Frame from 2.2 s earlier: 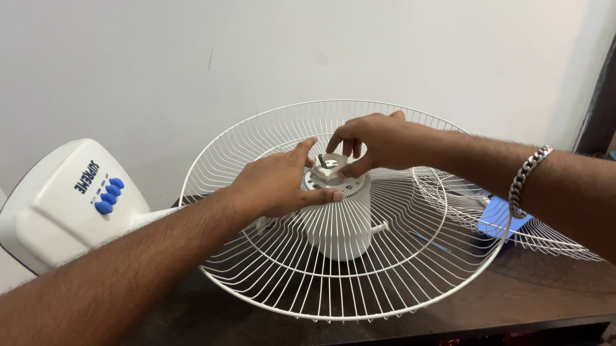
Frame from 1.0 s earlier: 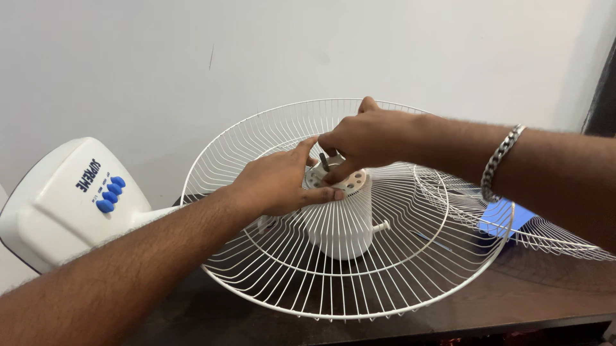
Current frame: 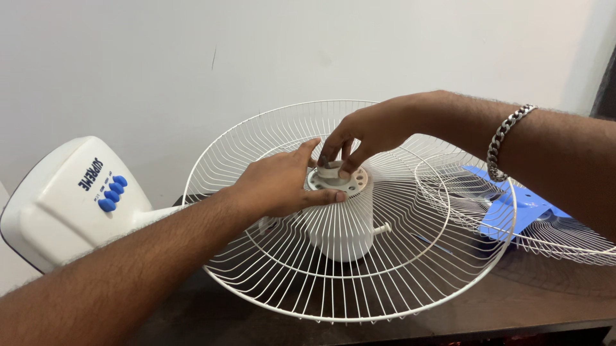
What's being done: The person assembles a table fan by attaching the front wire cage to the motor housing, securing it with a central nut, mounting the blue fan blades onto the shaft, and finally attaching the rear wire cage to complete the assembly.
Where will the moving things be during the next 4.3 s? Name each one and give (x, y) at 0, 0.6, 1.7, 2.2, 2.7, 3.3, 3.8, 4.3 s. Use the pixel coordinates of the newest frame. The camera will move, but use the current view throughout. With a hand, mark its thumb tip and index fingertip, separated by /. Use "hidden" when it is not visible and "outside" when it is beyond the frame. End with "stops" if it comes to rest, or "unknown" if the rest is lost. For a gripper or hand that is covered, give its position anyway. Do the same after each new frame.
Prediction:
right hand: (345, 174)/(321, 163) (347, 180)/(324, 164) (355, 177)/(324, 158) (325, 177)/(350, 160) (329, 176)/(336, 162) (349, 179)/(327, 159) (339, 181)/(315, 160) (315, 176)/(332, 166)

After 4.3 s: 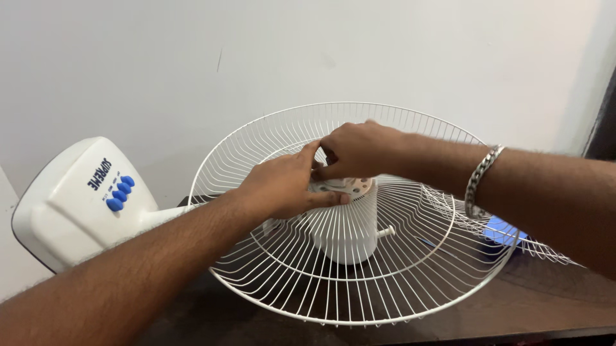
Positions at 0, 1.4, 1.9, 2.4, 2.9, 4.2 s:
left hand: (347, 204)/(315, 142) (348, 219)/(314, 152) stops
right hand: (317, 179)/(335, 169) (327, 199)/(344, 176) (353, 191)/(327, 171) (338, 198)/(354, 180) (332, 200)/(358, 180) (355, 200)/(334, 179)

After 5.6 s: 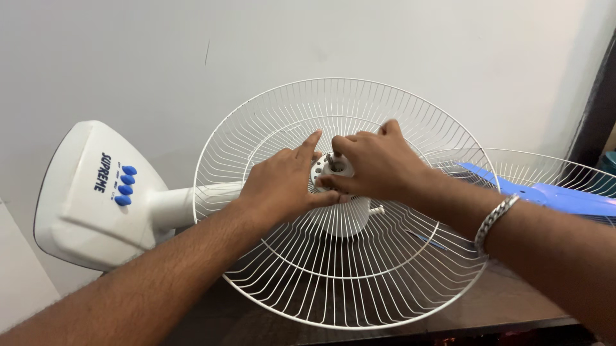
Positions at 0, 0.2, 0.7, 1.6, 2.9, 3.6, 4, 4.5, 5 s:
white plastic locking nut: (338, 169) (338, 168) (334, 172) (338, 170) (342, 154) (339, 152) (339, 144) stops
white wire rear fan cage: (341, 185) (341, 184) (339, 186) (339, 185) (345, 166) (337, 160) (337, 148) stops
white table fan body with blue buttons: (179, 208) (179, 208) (179, 208) (179, 208) (217, 155) (198, 162) stops
left hand: (343, 206)/(313, 135) (346, 208)/(314, 135) (342, 210)/(308, 136) (342, 209)/(309, 137) (214, 161)/(237, 177) (213, 148)/(240, 146) (215, 153)/(233, 149) stops
right hand: (326, 184)/(346, 166) (325, 180)/(347, 164) (348, 182)/(326, 165) (344, 190)/(319, 159) (347, 174)/(334, 143) (340, 173)/(338, 140) (323, 157)/(345, 140) (344, 164)/(325, 142) (353, 161)/(334, 140)

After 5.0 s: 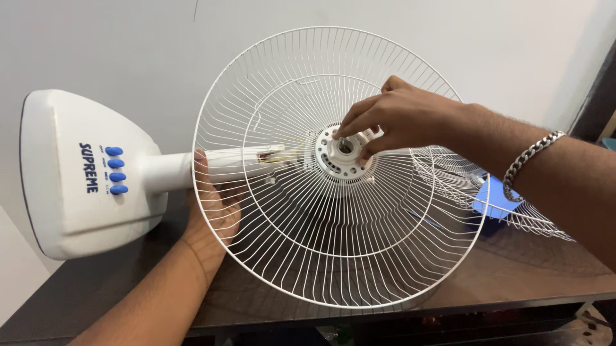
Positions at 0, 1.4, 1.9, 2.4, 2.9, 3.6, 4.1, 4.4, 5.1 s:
right hand: (361, 164)/(336, 141) (347, 164)/(330, 133) (335, 169)/(339, 136) (318, 157)/(348, 136) (353, 166)/(331, 138) (318, 154)/(351, 144) (349, 169)/(329, 140) (343, 171)/(333, 138) (319, 146)/(350, 143)

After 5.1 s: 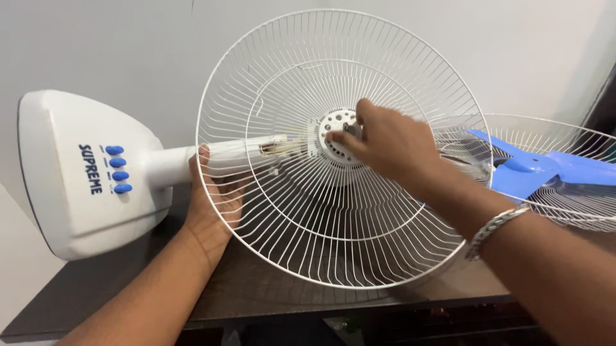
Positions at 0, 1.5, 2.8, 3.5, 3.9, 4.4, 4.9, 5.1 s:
white plastic locking nut: (350, 132) (370, 135) hidden hidden hidden hidden hidden hidden
blue three-blade fan propeller: (534, 167) outside (367, 120) (363, 119) (362, 124) (363, 123) (358, 124) (357, 118)
white wire rear fan cage: (344, 141) (356, 148) (356, 148) (356, 148) (356, 148) (356, 148) (351, 150) (347, 146)
left hand: (200, 149)/(225, 151) (228, 43)/(209, 54) (352, 123)/(338, 126) (346, 129)/(303, 72) (349, 134)/(339, 103) (198, 118)/(181, 120) (191, 140)/(234, 138) (186, 134)/(215, 137)
right hand: (329, 133)/(360, 129) outside (421, 128)/(394, 105) (421, 125)/(397, 118) (417, 129)/(396, 122) (370, 191)/(365, 119) (355, 165)/(339, 128) (356, 159)/(339, 121)

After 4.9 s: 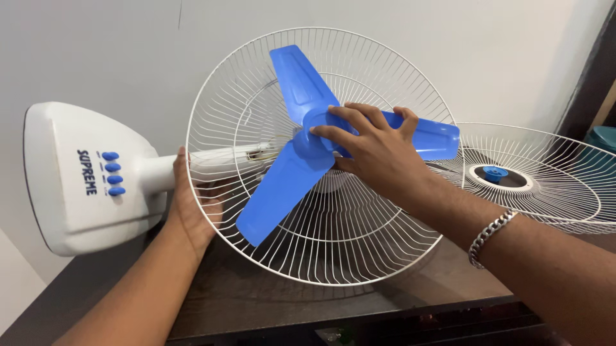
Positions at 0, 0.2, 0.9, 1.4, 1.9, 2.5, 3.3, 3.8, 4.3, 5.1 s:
blue three-blade fan propeller: (324, 131) (323, 124) (317, 106) (309, 107) (311, 109) (303, 112) (307, 114) (323, 126) stops
white wire rear fan cage: (324, 154) (322, 151) (328, 136) (319, 136) (320, 138) (313, 140) (319, 144) (327, 151) stops
white table fan body with blue buttons: (172, 173) (165, 171) (161, 140) (154, 166) (161, 166) (150, 173) (142, 165) (171, 167) stops
left hand: (184, 145)/(223, 144) (179, 140)/(206, 143) (184, 103)/(199, 132) (171, 127)/(196, 141) (176, 132)/(200, 152) (165, 142)/(200, 163) (188, 140)/(236, 149) (212, 181)/(239, 179) (205, 168)/(224, 173) (304, 172)/(296, 142)
right hand: (331, 168)/(316, 135) (332, 162)/(316, 129) (328, 118)/(327, 100) (315, 117)/(316, 99) (311, 122)/(316, 104) (304, 146)/(306, 104) (304, 156)/(309, 105) (325, 174)/(324, 122) (322, 186)/(324, 125) (326, 183)/(329, 129)

